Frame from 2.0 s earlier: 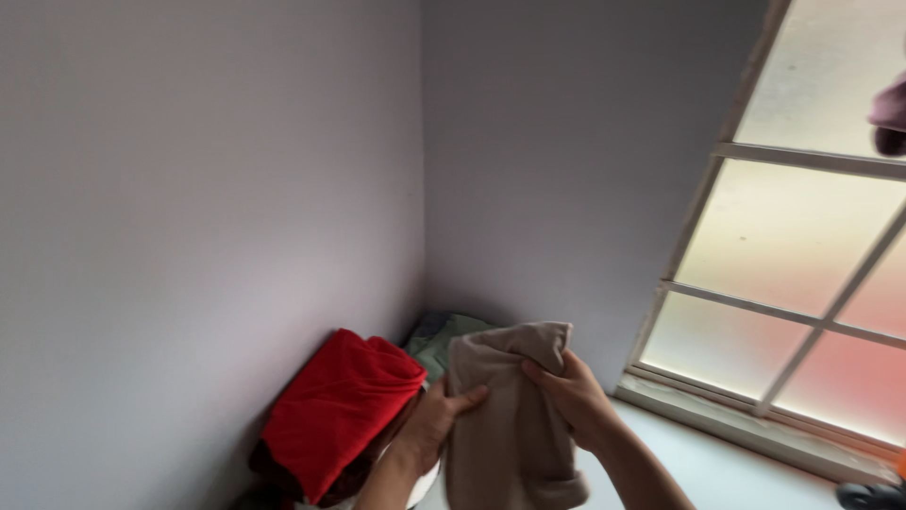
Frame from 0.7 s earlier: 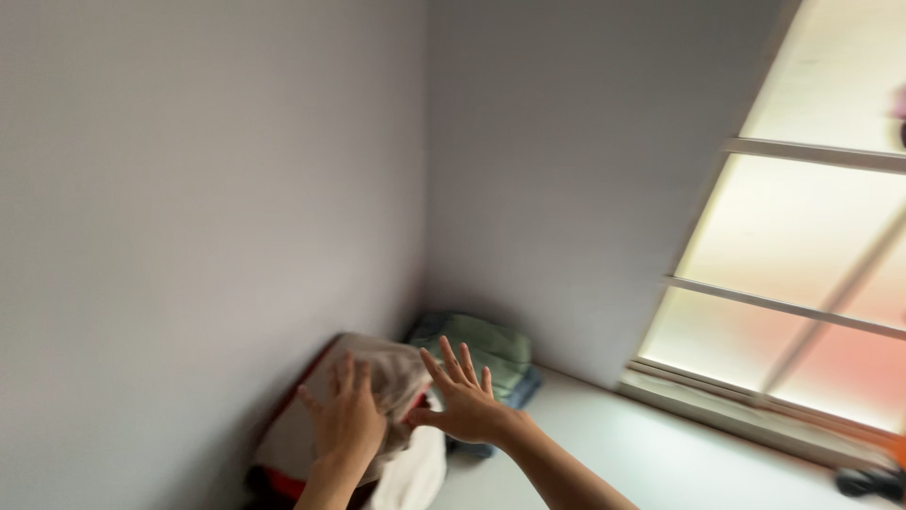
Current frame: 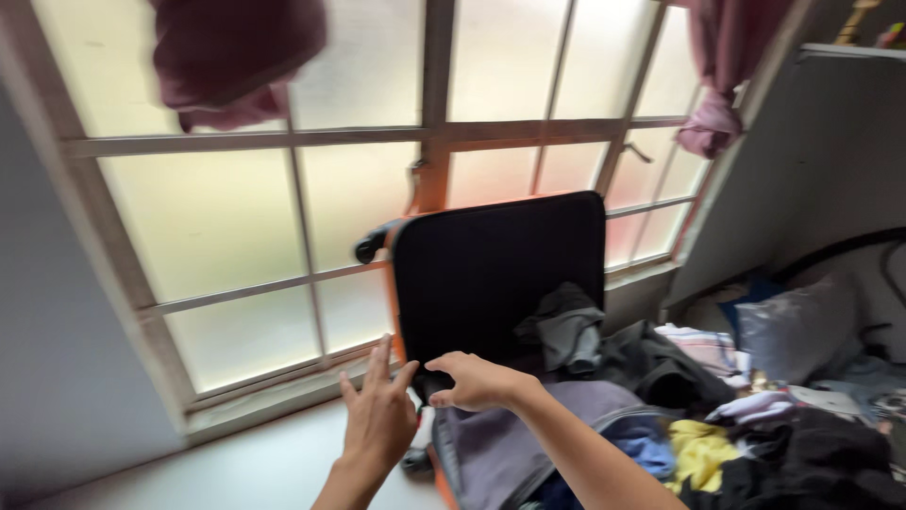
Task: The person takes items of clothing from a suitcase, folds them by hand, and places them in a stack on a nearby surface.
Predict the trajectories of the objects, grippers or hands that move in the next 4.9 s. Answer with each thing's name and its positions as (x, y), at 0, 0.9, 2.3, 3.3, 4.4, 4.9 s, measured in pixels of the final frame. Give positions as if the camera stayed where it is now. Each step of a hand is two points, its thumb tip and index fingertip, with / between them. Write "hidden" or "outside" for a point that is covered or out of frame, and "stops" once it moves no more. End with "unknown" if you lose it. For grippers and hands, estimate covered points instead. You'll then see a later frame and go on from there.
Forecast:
light blue T-shirt: (566, 329) (541, 308) outside outside (189, 431) outside
left hand: (401, 402)/(411, 359) (522, 346)/(497, 297) outside (158, 472)/(159, 434) outside outside
right hand: (429, 405)/(428, 364) (539, 257)/(531, 257) (397, 304)/(379, 309) (166, 435)/(166, 405) (431, 249)/(417, 249) (445, 444)/(438, 452)

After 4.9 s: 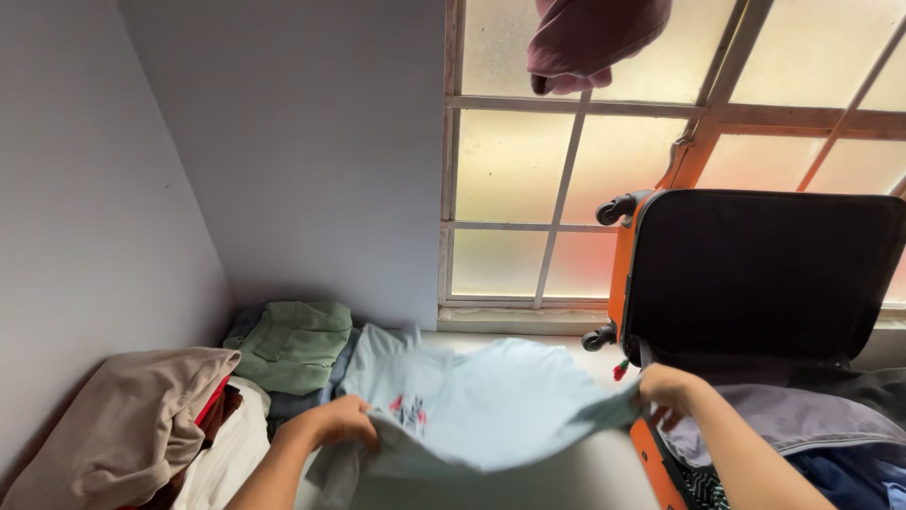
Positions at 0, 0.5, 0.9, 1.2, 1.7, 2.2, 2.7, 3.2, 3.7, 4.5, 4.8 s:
light blue T-shirt: (488, 404) (484, 423) (492, 399) (458, 379) (438, 368) (443, 376) (465, 379) (470, 360) (476, 384) (473, 417) (461, 403)
left hand: (373, 442)/(378, 431) (386, 434)/(388, 407) (413, 345)/(422, 343) (442, 351)/(449, 345) (374, 326)/(384, 346) (394, 321)/(393, 322) (402, 364)/(385, 360) (374, 302)/(369, 300) (337, 349)/(345, 343) (392, 394)/(404, 366) (430, 378)/(398, 343)
right hand: (639, 401)/(629, 407) (603, 420)/(610, 418) (598, 369)/(598, 362) (456, 366)/(453, 358) (444, 315)/(443, 326) (462, 387)/(467, 377) (526, 395)/(513, 350) (571, 372)/(573, 363) (603, 353)/(595, 348) (425, 446)/(428, 376) (441, 370)/(432, 367)

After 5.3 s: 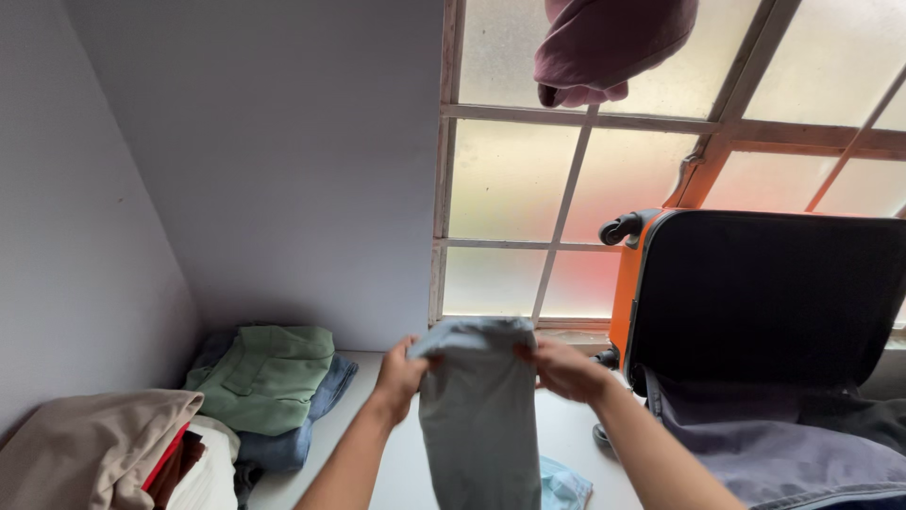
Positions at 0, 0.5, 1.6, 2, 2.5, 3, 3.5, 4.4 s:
light blue T-shirt: (481, 411) (493, 293) (458, 433) (464, 401) (466, 394) (442, 387) (125, 382) (101, 458)
left hand: (435, 359)/(438, 342) (455, 267)/(454, 222) outside/(453, 469) (441, 398)/(437, 402) (450, 392)/(416, 375) (415, 365)/(400, 361) (45, 396)/(42, 427) (120, 455)/(95, 432)
right hand: (517, 347)/(504, 348) (565, 247)/(538, 243) outside/(477, 461) (504, 410)/(497, 408) (479, 372)/(493, 351) (458, 368)/(464, 372) (142, 324)/(150, 290) (115, 439)/(113, 398)

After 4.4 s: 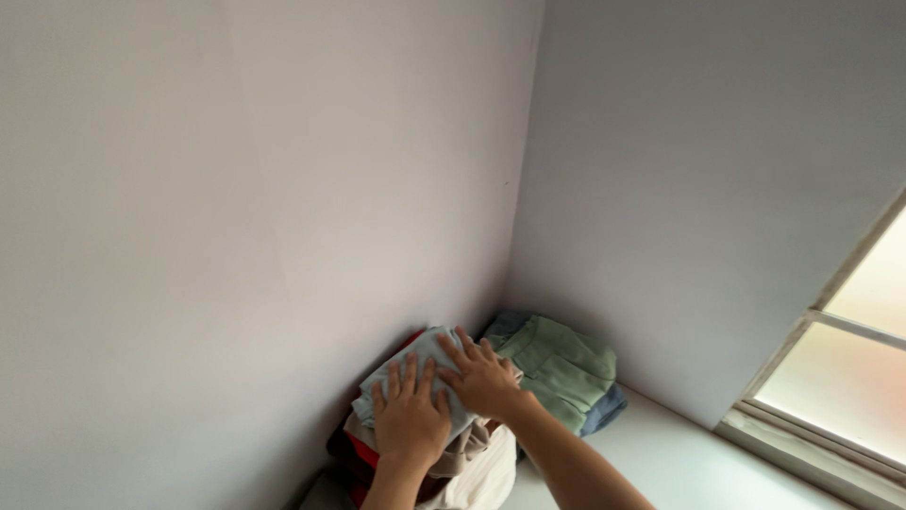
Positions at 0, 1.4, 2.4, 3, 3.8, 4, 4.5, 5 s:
light blue T-shirt: (425, 382) hidden hidden hidden hidden hidden (400, 365) (400, 365)
left hand: (442, 390)/(427, 359) outside outside outside outside outside outside (765, 455)/(760, 454)
right hand: (438, 373)/(440, 338) outside outside unknown

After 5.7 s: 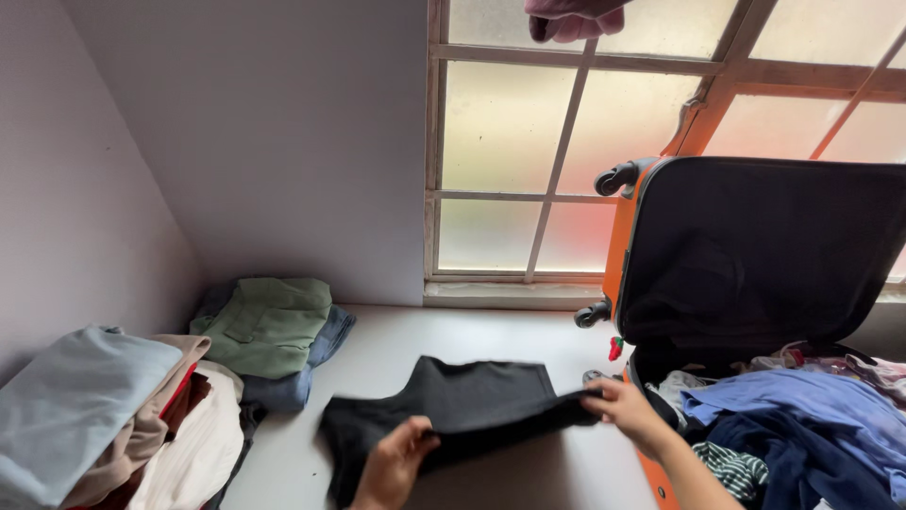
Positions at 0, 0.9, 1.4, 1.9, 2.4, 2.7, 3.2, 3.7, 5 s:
black sleeveless top: (460, 414) (470, 424) (496, 414) (462, 400) (480, 420) (474, 403) (396, 372) (137, 441) outside
left hand: (434, 441)/(433, 426) (374, 435)/(337, 418) (432, 380)/(429, 382) (389, 404)/(425, 420) (439, 410)/(442, 414) (440, 393)/(450, 408) (336, 374)/(409, 353) (47, 466)/(73, 458) outside
right hand: (581, 398)/(576, 396) (554, 439)/(578, 426) (436, 433)/(445, 362) (438, 364)/(430, 350) (449, 459)/(466, 405) (478, 403)/(472, 398) (414, 355)/(399, 351) (199, 393)/(210, 383) outside

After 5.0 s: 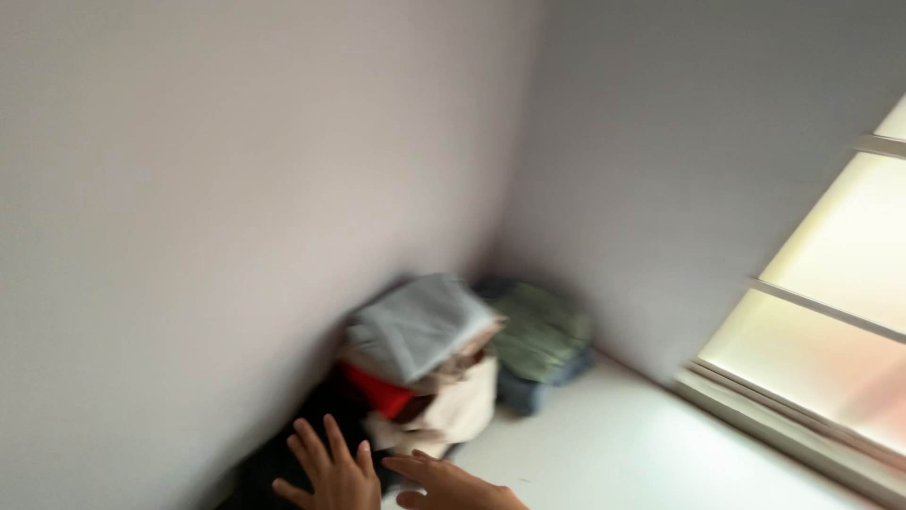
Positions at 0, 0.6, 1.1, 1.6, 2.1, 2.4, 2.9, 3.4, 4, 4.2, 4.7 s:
periwinkle blue shirt: hidden outside outside outside outside outside outside outside (832, 446) (876, 432) (785, 470)
left hand: (367, 445)/(326, 420) outside outside (879, 334)/(898, 363) (796, 365)/(803, 380) (720, 388)/(737, 400) (703, 389)/(703, 395) outside (626, 265)/(618, 253) (631, 236)/(615, 233) (624, 277)/(622, 272)
right hand: (406, 505)/(389, 462) outside outside outside outside (764, 490)/(753, 491) outside/(742, 509) outside outside outside outside

